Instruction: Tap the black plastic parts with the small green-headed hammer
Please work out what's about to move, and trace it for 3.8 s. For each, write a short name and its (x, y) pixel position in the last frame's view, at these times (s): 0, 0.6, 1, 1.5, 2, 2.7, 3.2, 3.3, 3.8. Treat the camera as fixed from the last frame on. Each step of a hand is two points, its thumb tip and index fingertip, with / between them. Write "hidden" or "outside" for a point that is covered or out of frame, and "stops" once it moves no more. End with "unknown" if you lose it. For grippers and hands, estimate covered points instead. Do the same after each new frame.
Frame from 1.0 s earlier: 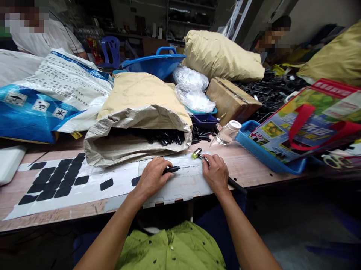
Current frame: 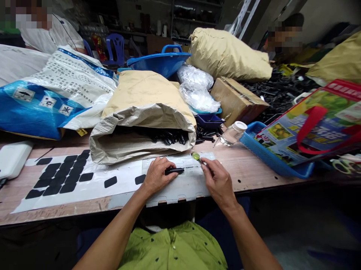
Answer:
small green-headed hammer: (201, 162) (194, 167) (189, 171) (204, 160) (206, 157) stops
left hand: (177, 172)/(176, 169) (176, 173)/(176, 169) (177, 173)/(176, 169) (176, 174)/(176, 170) (177, 177)/(177, 173) (182, 210)/(183, 203) (154, 137)/(150, 141) (155, 138)/(149, 142) (156, 141)/(150, 143)
right hand: (205, 166)/(201, 159) (197, 173)/(191, 165) (193, 176)/(187, 167) (207, 163)/(204, 158) (210, 161)/(208, 156) stops

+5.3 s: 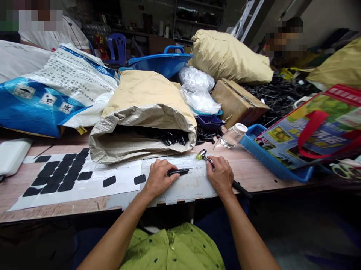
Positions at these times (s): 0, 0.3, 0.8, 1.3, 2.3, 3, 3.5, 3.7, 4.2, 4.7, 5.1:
small green-headed hammer: (206, 158) (207, 158) (198, 170) (188, 175) (207, 160) stops
black plastic part: (178, 172) (178, 172) (178, 173) (176, 172) (183, 188) hidden hidden hidden hidden hidden hidden
left hand: (178, 174)/(178, 171) (177, 175)/(178, 171) (177, 175)/(179, 170) (177, 175)/(178, 171) (183, 192)/(184, 187) (181, 223)/(184, 215) unknown
right hand: (210, 162)/(208, 158) (210, 162)/(208, 157) (203, 174)/(197, 166) (191, 180)/(186, 171) (211, 164)/(210, 159) stops

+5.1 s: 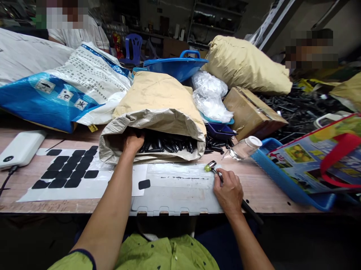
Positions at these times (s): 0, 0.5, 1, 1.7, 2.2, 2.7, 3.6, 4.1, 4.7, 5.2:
black plastic part: hidden hidden hidden hidden hidden hidden hidden (160, 151) (187, 179) (182, 185)
left hand: (145, 133)/(133, 130) (160, 142)/(150, 132) (159, 184)/(159, 172) (159, 184)/(160, 176) (157, 185)/(160, 176) (157, 186)/(160, 176) (159, 172)/(162, 165) (160, 152)/(162, 150) (184, 180)/(186, 176) (183, 187)/(184, 182)
right hand: (218, 175)/(217, 171) (218, 175)/(217, 171) (218, 175)/(217, 170) (219, 176)/(218, 171) (218, 175)/(218, 170) (217, 174)/(218, 170) (217, 173)/(217, 170) (218, 174)/(217, 170) (217, 174)/(217, 170) (221, 177)/(222, 176)

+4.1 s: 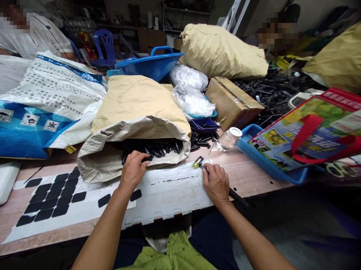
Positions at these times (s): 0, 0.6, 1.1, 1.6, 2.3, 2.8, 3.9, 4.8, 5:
small green-headed hammer: (203, 166) (203, 166) (203, 167) (191, 190) (181, 191) (202, 165) stops
black plastic part: (146, 159) (175, 182) (172, 187) (172, 185) (170, 186) (172, 186) hidden hidden hidden
black plastic part: hidden hidden hidden hidden hidden hidden hidden (129, 161) (168, 183)
left hand: (147, 159)/(149, 157) (172, 184)/(174, 180) (174, 190)/(174, 184) (173, 189)/(174, 184) (172, 189)/(174, 185) (172, 189)/(173, 185) (175, 235)/(175, 222) (135, 162)/(130, 161) (168, 184)/(167, 179)
right hand: (205, 169)/(205, 165) (205, 169)/(205, 165) (208, 172)/(210, 171) (197, 198)/(191, 184) (189, 198)/(182, 185) (208, 170)/(206, 165) stops

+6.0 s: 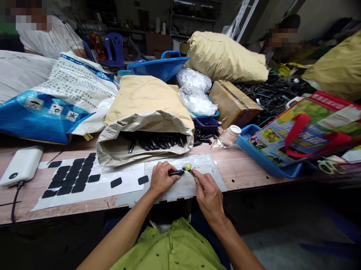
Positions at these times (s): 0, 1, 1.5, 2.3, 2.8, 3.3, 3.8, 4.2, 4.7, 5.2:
small green-headed hammer: (192, 173) (206, 160) (202, 156) (202, 156) (203, 156) (202, 156) (202, 160) (190, 173) (179, 175) (205, 158)
black plastic part: (176, 173) (176, 174) (177, 182) hidden hidden hidden hidden hidden hidden hidden
black plastic part: hidden hidden hidden hidden (150, 146) (173, 173) (172, 173) (173, 173) (169, 173) (173, 173)
left hand: (178, 176)/(176, 172) (178, 176)/(176, 172) (179, 187)/(179, 183) (145, 146)/(143, 142) (153, 149)/(150, 145) (175, 175)/(175, 169) stops
right hand: (198, 180)/(193, 170) (209, 163)/(207, 158) (205, 160)/(205, 156) (205, 160)/(205, 156) (205, 160)/(205, 156) (205, 160)/(205, 156) (206, 164)/(204, 156) (194, 178)/(189, 169) (187, 179)/(181, 171) (208, 161)/(206, 156)

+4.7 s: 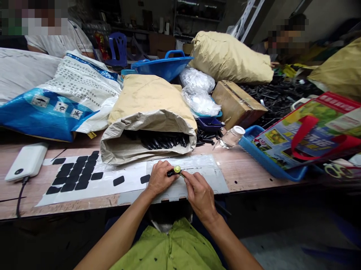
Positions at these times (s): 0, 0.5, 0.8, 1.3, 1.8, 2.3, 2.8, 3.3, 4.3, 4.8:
small green-headed hammer: (182, 175) (207, 158) stops
black plastic part: (171, 173) (175, 173) (175, 173) (175, 173) (175, 173) (175, 173) (178, 217) hidden hidden hidden
black plastic part: hidden hidden hidden hidden hidden hidden hidden hidden (157, 145) (174, 166)
left hand: (178, 175)/(177, 172) (177, 175)/(177, 171) (177, 175)/(177, 171) (177, 175)/(177, 171) (177, 175)/(177, 171) (177, 175)/(177, 171) (178, 220)/(180, 214) (175, 217)/(176, 214) (152, 146)/(159, 144) (172, 168)/(177, 161)
right hand: (189, 179)/(183, 171) (211, 161)/(209, 156) (208, 160)/(207, 156) stops

